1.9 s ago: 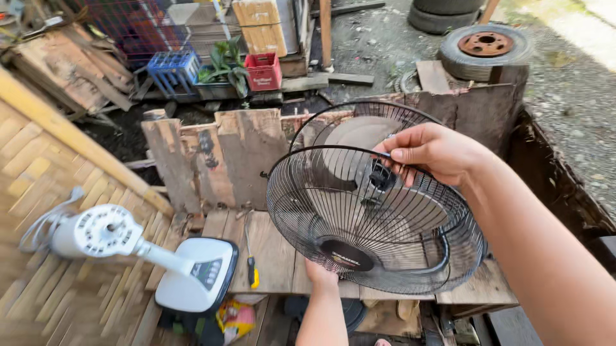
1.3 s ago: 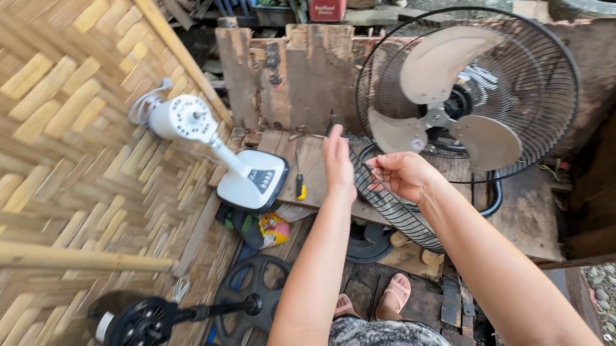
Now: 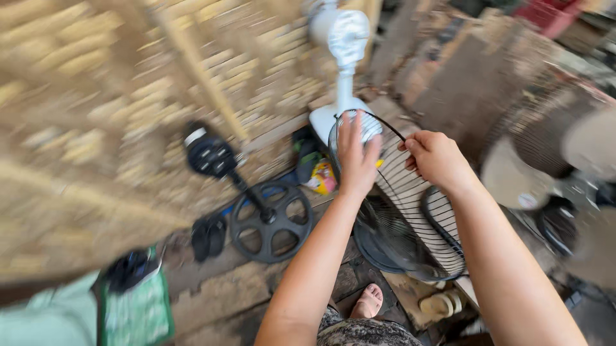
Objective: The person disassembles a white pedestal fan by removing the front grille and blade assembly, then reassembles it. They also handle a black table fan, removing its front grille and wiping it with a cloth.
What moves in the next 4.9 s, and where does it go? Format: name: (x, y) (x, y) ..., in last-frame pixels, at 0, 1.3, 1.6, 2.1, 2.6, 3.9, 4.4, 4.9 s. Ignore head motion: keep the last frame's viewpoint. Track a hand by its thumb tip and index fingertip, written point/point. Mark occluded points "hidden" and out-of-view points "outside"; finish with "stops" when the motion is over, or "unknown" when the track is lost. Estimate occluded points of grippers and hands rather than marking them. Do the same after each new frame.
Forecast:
black wire fan front grille: (399, 202) (159, 228) (90, 240) (28, 277) outside outside outside outside
left hand: (378, 137)/(361, 111) (115, 202)/(86, 184) (39, 230)/outside outside outside outside outside outside
right hand: (407, 141)/(403, 147) (107, 186)/(113, 193) (35, 215)/(38, 221) outside outside outside outside outside

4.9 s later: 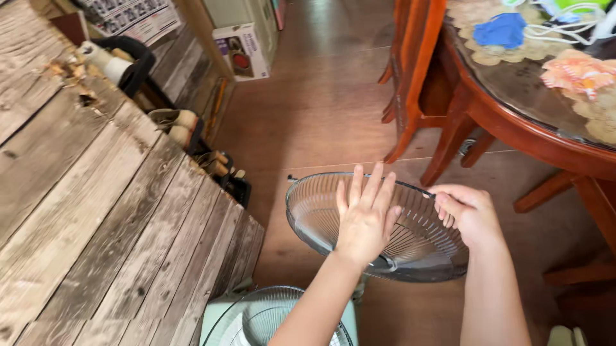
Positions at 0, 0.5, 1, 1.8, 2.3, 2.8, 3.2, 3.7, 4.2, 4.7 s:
black wire fan front grille: (383, 229) (349, 249) (311, 231) (348, 206) (379, 233) (361, 230) (300, 225) (196, 316) outside outside
blue cloth with red trim: (499, 31) (499, 31) (499, 31) (499, 31) (499, 31) (445, 112) (338, 134) outside outside outside
left hand: (397, 208)/(390, 174) (318, 199)/(314, 206) (227, 270)/(240, 281) (263, 278)/(275, 285) (297, 311)/(309, 319) (279, 306)/(296, 311) (250, 343)/(268, 341) outside outside outside
right hand: (438, 197)/(430, 194) (339, 187)/(336, 173) (327, 193)/(330, 163) (364, 183)/(369, 150) (412, 167)/(415, 151) (421, 146)/(422, 142) (319, 181)/(320, 185) outside outside outside

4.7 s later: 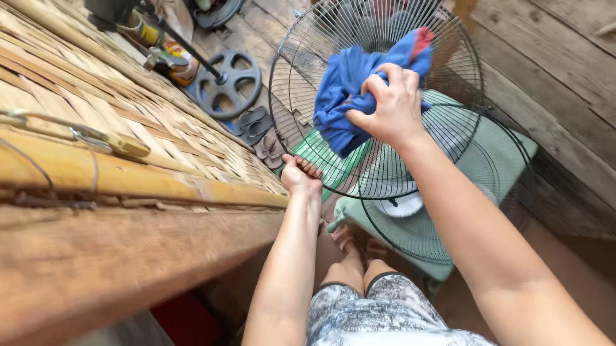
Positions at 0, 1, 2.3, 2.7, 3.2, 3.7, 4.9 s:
black wire fan front grille: (375, 96) (322, 89) outside outside outside outside outside
blue cloth with red trim: (366, 93) (322, 103) outside outside outside outside outside
left hand: (283, 160)/(296, 170) (258, 153)/(273, 154) (224, 0)/outside outside outside outside outside
right hand: (351, 125)/(364, 100) (313, 116)/(324, 92) outside outside outside outside outside

